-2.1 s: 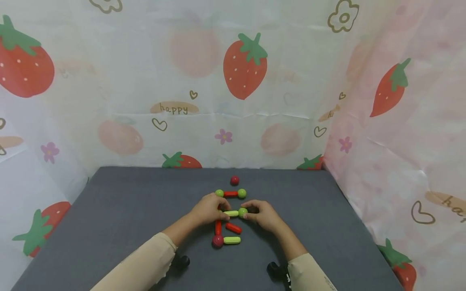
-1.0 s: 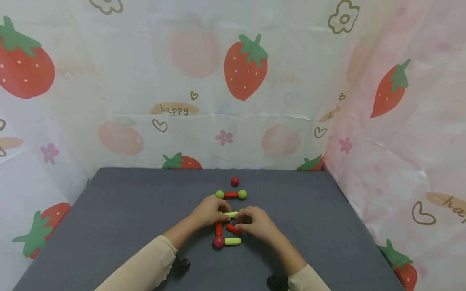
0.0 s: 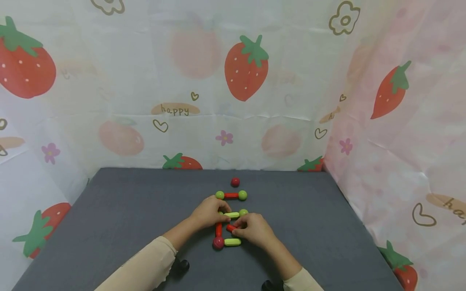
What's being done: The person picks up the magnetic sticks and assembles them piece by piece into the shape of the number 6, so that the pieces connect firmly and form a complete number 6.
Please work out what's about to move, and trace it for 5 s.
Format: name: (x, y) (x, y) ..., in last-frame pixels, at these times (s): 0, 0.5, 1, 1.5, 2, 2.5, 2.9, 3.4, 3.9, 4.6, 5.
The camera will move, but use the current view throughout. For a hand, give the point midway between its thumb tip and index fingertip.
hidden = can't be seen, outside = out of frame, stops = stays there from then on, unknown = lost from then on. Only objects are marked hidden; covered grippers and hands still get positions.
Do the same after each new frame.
red magnetic stick: (233, 230) (240, 222) (249, 222) (248, 223) (246, 225) stops
left hand: (229, 211) (229, 212) (229, 211) (229, 212) (229, 211) (229, 211) (228, 212) (226, 217) (228, 236) stops
right hand: (230, 224) (238, 218) (246, 219) (246, 220) stops

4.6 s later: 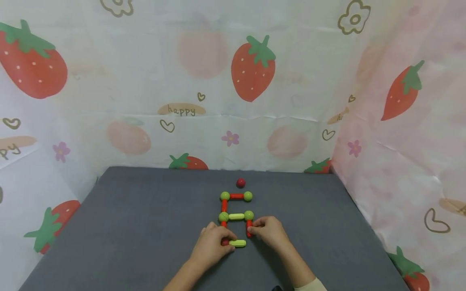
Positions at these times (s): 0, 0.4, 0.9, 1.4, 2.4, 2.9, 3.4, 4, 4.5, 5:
dark red magnetic ball: (241, 184) (241, 184) (241, 184) (241, 184) (241, 183) (241, 183) (242, 179) (244, 189) (252, 212) (251, 227)
right hand: (246, 223) (247, 223) (248, 201) (239, 180) (236, 179) (236, 179) (236, 176) (238, 186) (246, 209) (245, 222)

